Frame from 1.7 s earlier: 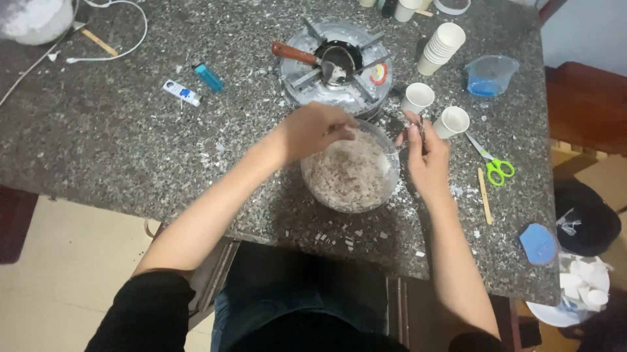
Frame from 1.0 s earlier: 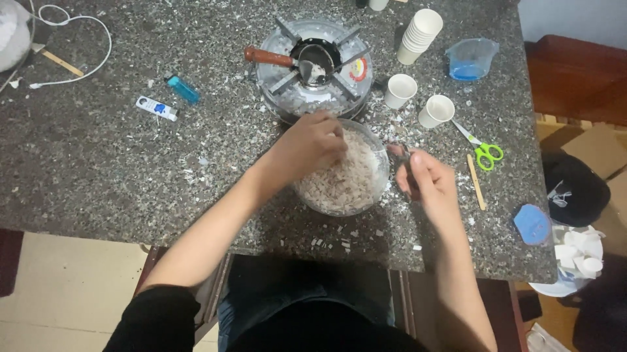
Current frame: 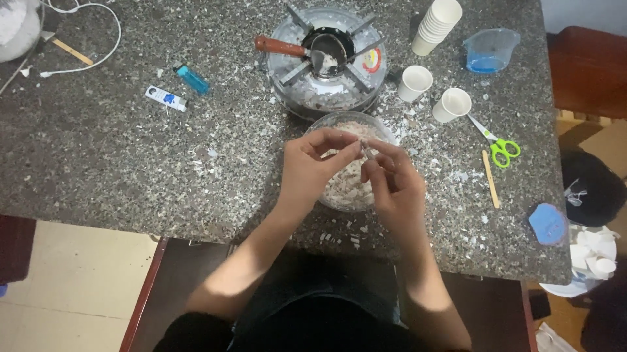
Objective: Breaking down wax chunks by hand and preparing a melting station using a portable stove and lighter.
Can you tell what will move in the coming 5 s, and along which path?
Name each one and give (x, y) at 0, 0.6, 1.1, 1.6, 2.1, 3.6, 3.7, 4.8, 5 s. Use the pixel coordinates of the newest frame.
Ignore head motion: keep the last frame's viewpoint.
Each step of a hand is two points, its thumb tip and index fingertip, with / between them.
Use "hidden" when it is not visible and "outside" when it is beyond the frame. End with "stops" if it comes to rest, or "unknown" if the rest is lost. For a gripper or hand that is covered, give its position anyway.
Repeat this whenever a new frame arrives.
clear plastic bowl of wax flakes: (350, 163) (350, 163) (350, 163) (350, 163) (350, 163) (347, 159) (344, 165) (210, 116) (210, 116)
metal tweezers: (370, 155) (369, 154) (370, 157) (366, 158) (368, 158) hidden hidden (279, 142) (279, 142)
left hand: (365, 149)/(358, 139) (364, 150)/(357, 142) (361, 149)/(360, 139) (360, 154)/(358, 145) (363, 154)/(359, 145) (312, 164)/(307, 143) (308, 169)/(302, 147) (161, 95)/(203, 76) (150, 50)/(170, 14)
right hand: (370, 161)/(366, 140) (368, 162)/(363, 140) (371, 164)/(367, 143) (368, 165)/(363, 148) (369, 165)/(365, 147) (391, 138)/(382, 134) (395, 134)/(387, 131) (244, 114)/(210, 97) (360, 35)/outside

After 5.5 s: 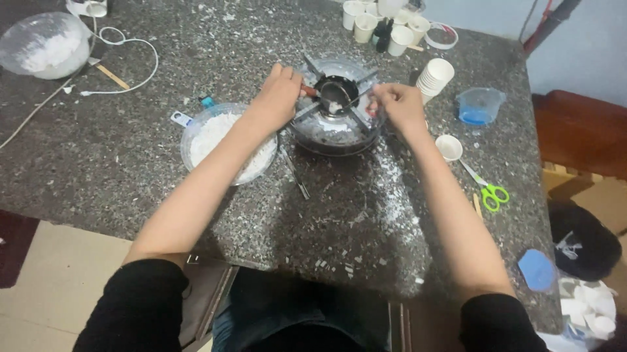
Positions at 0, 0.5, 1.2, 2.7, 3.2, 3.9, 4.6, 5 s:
small metal pan with wooden handle: (332, 98) (332, 70) (329, 69) (334, 144) (317, 168) (318, 172) stops
clear plastic cup with blue gel: (479, 106) (479, 106) (479, 106) (479, 106) (500, 106) (416, 184) stops
left hand: (285, 99)/(302, 82) (294, 70)/(288, 58) (315, 105)/(315, 123) (319, 168)/(319, 188) (306, 190)/(306, 208) (296, 191)/(289, 183) (304, 183)/(281, 168) (385, 220)/(380, 175)
right hand: (375, 83)/(371, 97) (376, 46)/(365, 58) (360, 87)/(354, 90) (473, 47)/(457, 52) (512, 110)/(506, 107) (418, 209)/(423, 210) (498, 200)/(499, 193) (492, 198)/(498, 194)

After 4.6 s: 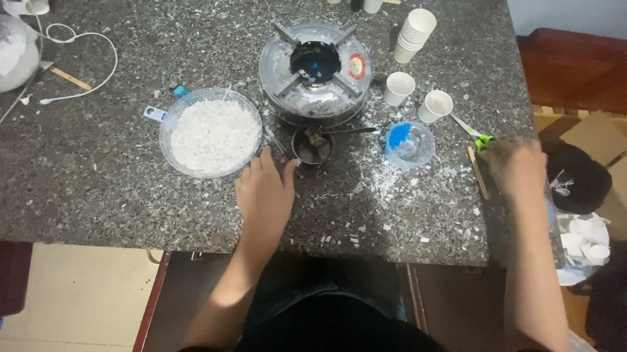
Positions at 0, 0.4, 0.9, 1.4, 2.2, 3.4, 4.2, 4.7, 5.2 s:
clear plastic cup with blue gel: (409, 145) (409, 145) (413, 147) (427, 158) (427, 160) (433, 163) (416, 167) stops
green-handled scissors: (477, 137) (476, 137) (484, 167) (455, 175) (442, 178) (465, 183) (482, 186) (477, 158) (430, 117)
teal lighter: (179, 91) (179, 91) (179, 91) (179, 91) (179, 91) (179, 91) (179, 91) (170, 73) (161, 56)
small blue gel chunk: hidden hidden hidden hidden hidden hidden (457, 136) (455, 116) (411, 90)
left hand: (294, 162)/(268, 150) (383, 187)/(371, 142) (424, 171)/(383, 101) (431, 189)/(411, 109) (429, 191)/(418, 116) (435, 197)/(416, 117) (220, 127)/(226, 121) (189, 87)/(158, 93) (171, 62)/(149, 43)
right hand: (492, 150)/(492, 143) (485, 149)/(490, 145) (482, 185)/(480, 180) (453, 198)/(476, 180) (445, 198)/(467, 194) (462, 201)/(478, 215) (486, 207)/(493, 216) (482, 186)/(484, 197) (439, 153)/(446, 168)

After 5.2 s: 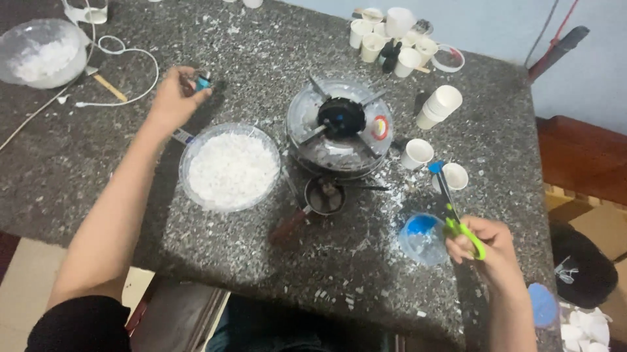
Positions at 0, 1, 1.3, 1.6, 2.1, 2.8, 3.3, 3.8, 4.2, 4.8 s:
green-handled scissors: (457, 221) (461, 261) (450, 259) (446, 273) (450, 289) (447, 284) (427, 251) (411, 256) (395, 255) (394, 256)
teal lighter: (202, 84) (197, 118) stops
white lighter with blue logo: (183, 137) (151, 124) (141, 120) (144, 120) (159, 131) stops
small blue gel chunk: (435, 168) (446, 207) (435, 205) (436, 220) (441, 233) (445, 230) (424, 194) (410, 203) (392, 201) (389, 203)
left hand: (210, 92)/(193, 72) (142, 135)/(143, 117) (142, 115)/(141, 112) (124, 100)/(169, 105) (153, 134)/(130, 117) (163, 195)/(140, 171) (181, 179)/(161, 155) (173, 182)/(154, 158) (156, 182)/(135, 160) (151, 177)/(140, 158)
right hand: (454, 238)/(459, 253) (457, 283)/(460, 296) (445, 279)/(448, 295) (444, 292)/(444, 308) (446, 304)/(448, 322) (444, 299)/(436, 314) (427, 266)/(419, 283) (410, 271)/(403, 285) (394, 266)/(389, 280) (392, 267)/(388, 283)

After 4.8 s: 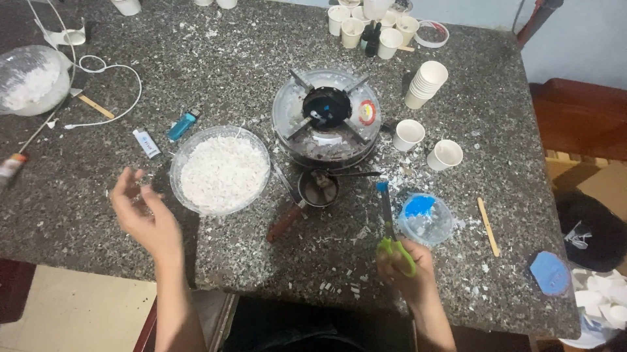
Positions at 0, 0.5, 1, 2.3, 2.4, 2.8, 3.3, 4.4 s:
green-handled scissors: (392, 239) (399, 212) (441, 185) (474, 252) (485, 254) (452, 220) (432, 218) (457, 210)
orange-topped lighter: (11, 169) (81, 170) (76, 112) (436, 201) (429, 210) (342, 258) (326, 262) (369, 252)
small blue gel chunk: (381, 186) (388, 163) (427, 143) hidden hidden hidden hidden hidden
left hand: (137, 187)/(123, 170) (86, 170)/(76, 161) (84, 116)/(63, 93) (435, 212)/(452, 179) (430, 223)/(445, 192) (356, 282)/(369, 250) (336, 272)/(348, 230) (357, 275)/(352, 225)
right hand: (391, 250)/(389, 266) (404, 234)/(408, 249) (438, 207)/(460, 206) (479, 284)/(502, 278) (486, 281)/(507, 274) (470, 241)/(467, 242) (425, 232)/(442, 213) (363, 260)/(359, 245)

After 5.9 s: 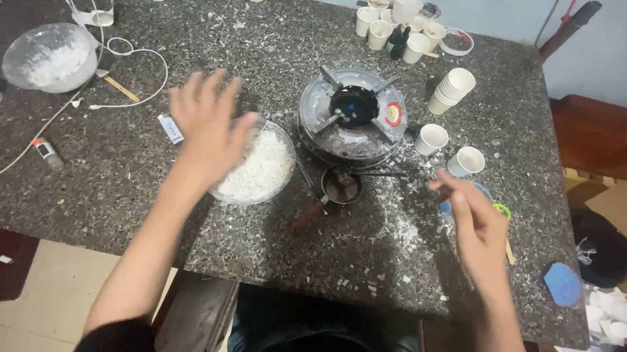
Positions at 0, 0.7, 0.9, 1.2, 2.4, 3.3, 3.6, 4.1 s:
small metal pan with wooden handle: (338, 187) (338, 187) (345, 189) (350, 195) (344, 197) stops
metal spoon: (377, 174) (377, 177) (365, 191) (390, 185) (359, 100) (363, 105) (364, 115) (358, 112)
left hand: (252, 112)/(237, 80) (339, 216)/(326, 168) (328, 216)/(319, 172) (335, 220)/(324, 176) (327, 134)/(328, 90) (328, 142)/(325, 104) (328, 139)/(327, 101) (331, 137)/(336, 98)
right hand: (453, 195)/(435, 192) (387, 178)/(374, 177) (379, 199)/(373, 198) (434, 185)/(417, 182) (366, 83)/(361, 100) (368, 90)/(366, 99) (380, 114)/(384, 122) (373, 115)/(375, 119)

